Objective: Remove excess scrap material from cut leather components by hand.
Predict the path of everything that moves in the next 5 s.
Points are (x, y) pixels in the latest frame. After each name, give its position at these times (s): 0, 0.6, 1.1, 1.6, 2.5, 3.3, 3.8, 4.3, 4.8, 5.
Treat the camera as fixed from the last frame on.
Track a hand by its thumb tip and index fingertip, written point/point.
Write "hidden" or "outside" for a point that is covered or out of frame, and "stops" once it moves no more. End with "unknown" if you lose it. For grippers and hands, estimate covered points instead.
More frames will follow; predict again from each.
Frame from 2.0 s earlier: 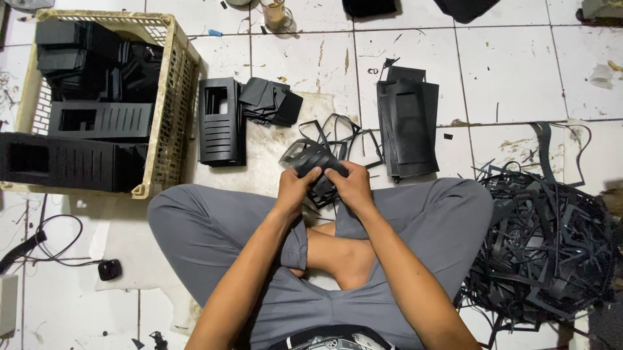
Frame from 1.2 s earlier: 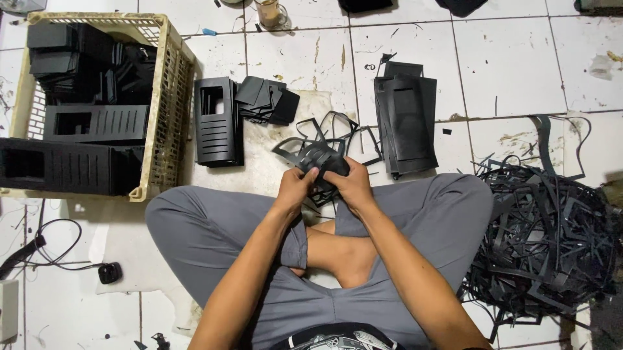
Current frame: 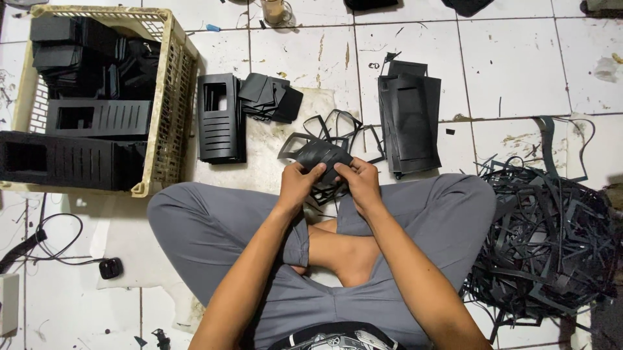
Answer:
left hand: (324, 167)/(320, 169) (322, 170)/(308, 180) (296, 152)/(297, 157) (315, 163)/(311, 149) (320, 165)/(322, 162) (325, 166)/(320, 156) (321, 160)/(317, 154) (315, 159)/(316, 151) (311, 158)/(313, 148) (314, 159)/(318, 150)
right hand: (336, 166)/(337, 166) (337, 168)/(340, 146) (335, 162)/(328, 158) (337, 162)/(338, 144) (324, 167)/(324, 167) (335, 160)/(334, 156) (340, 173)/(338, 177) (333, 162)/(334, 159) (326, 175)/(327, 179) (326, 181)/(329, 185)

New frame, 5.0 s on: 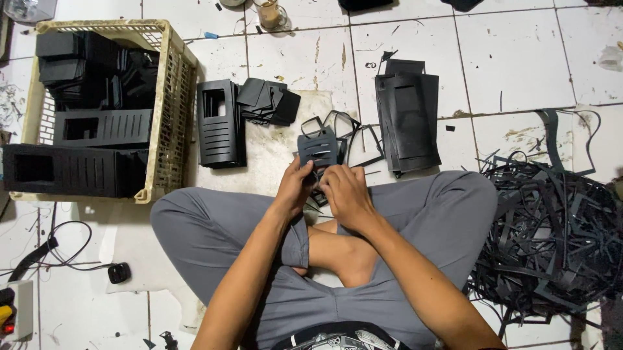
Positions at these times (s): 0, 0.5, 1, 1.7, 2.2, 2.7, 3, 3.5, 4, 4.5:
black slotted leather panel with window: (317, 151) (308, 151) (311, 150) (308, 153) (331, 169) (278, 187) (214, 132) stops
left hand: (310, 162)/(314, 152) (297, 157)/(301, 152) (314, 167)/(312, 152) (287, 151)/(302, 144) (306, 158)/(305, 157) (259, 193)/(255, 176) (192, 155)/(186, 141) (192, 149)/(190, 142) (191, 148)/(191, 137) (307, 171)/(313, 164)
right hand: (321, 184)/(325, 187) (320, 191)/(322, 196) (328, 175)/(329, 169) (346, 181)/(338, 169) (344, 165)/(337, 156) (296, 183)/(297, 167) (234, 146)/(235, 129) (228, 144)/(228, 132) (295, 201)/(292, 199) (373, 163)/(376, 160)

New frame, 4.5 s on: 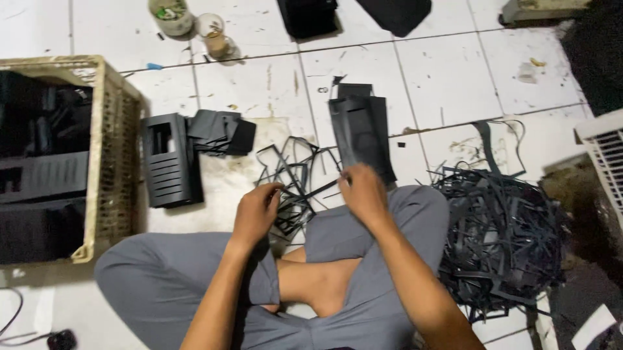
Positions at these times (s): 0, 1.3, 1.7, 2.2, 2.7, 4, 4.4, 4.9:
black slotted leather panel with window: (363, 139) (300, 178) (277, 188) (283, 194) (284, 192) (284, 189) (284, 189) (280, 183)
left hand: (277, 196)/(283, 187) (281, 173)/(285, 175) (277, 191)/(276, 190) (283, 193)/(282, 191) stops
right hand: (342, 181)/(343, 177) (321, 193)/(317, 179) (289, 195)/(288, 186) (291, 196)/(291, 195) (291, 194)/(291, 191) (288, 194)/(291, 195) (286, 196)/(293, 200) (296, 191)/(294, 191)

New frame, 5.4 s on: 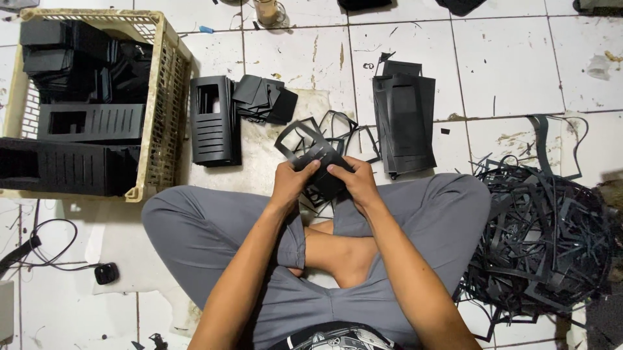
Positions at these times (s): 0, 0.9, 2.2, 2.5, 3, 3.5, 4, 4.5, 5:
black slotted leather panel with window: (315, 160) (313, 165) (314, 160) (313, 157) (310, 156) (308, 157) (306, 157) (302, 162) (324, 159)
left hand: (320, 163)/(314, 166) (324, 170)/(320, 171) (325, 169)/(323, 169) (311, 160)/(307, 162) (320, 168)/(315, 164) (316, 162)/(312, 164) (320, 169)/(314, 168) (313, 171)/(305, 180) (294, 154)/(301, 162)
right hand: (328, 168)/(329, 166) (334, 166)/(332, 169) (334, 166)/(334, 170) (326, 168)/(326, 163) (326, 172)/(326, 171) (326, 168)/(325, 160) (324, 171)/(323, 167) (330, 171)/(333, 146) (335, 155)/(325, 158)

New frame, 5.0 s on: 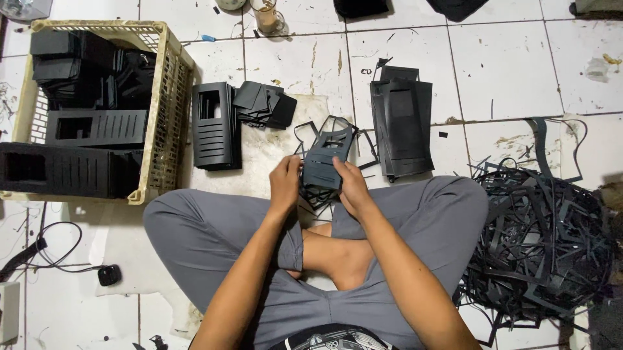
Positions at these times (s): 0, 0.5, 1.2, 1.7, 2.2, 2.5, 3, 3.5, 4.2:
black slotted leather panel with window: (325, 161) (316, 153) (311, 154) (310, 157) (312, 152) (312, 151) (312, 148) stops
left hand: (296, 156)/(303, 165) (312, 165)/(313, 162) (319, 170)/(313, 156) (309, 162)/(305, 151) (319, 168)/(310, 149) (308, 163)/(303, 145) (317, 169)/(311, 146) (322, 177)/(316, 157) (317, 177)/(308, 142)
right hand: (336, 157)/(326, 160) (324, 168)/(325, 168) (321, 166)/(322, 162) (323, 188)/(323, 190) (329, 168)/(328, 155) (327, 166)/(328, 162) (308, 189)/(311, 188) (336, 171)/(336, 161) (327, 205)/(325, 203)

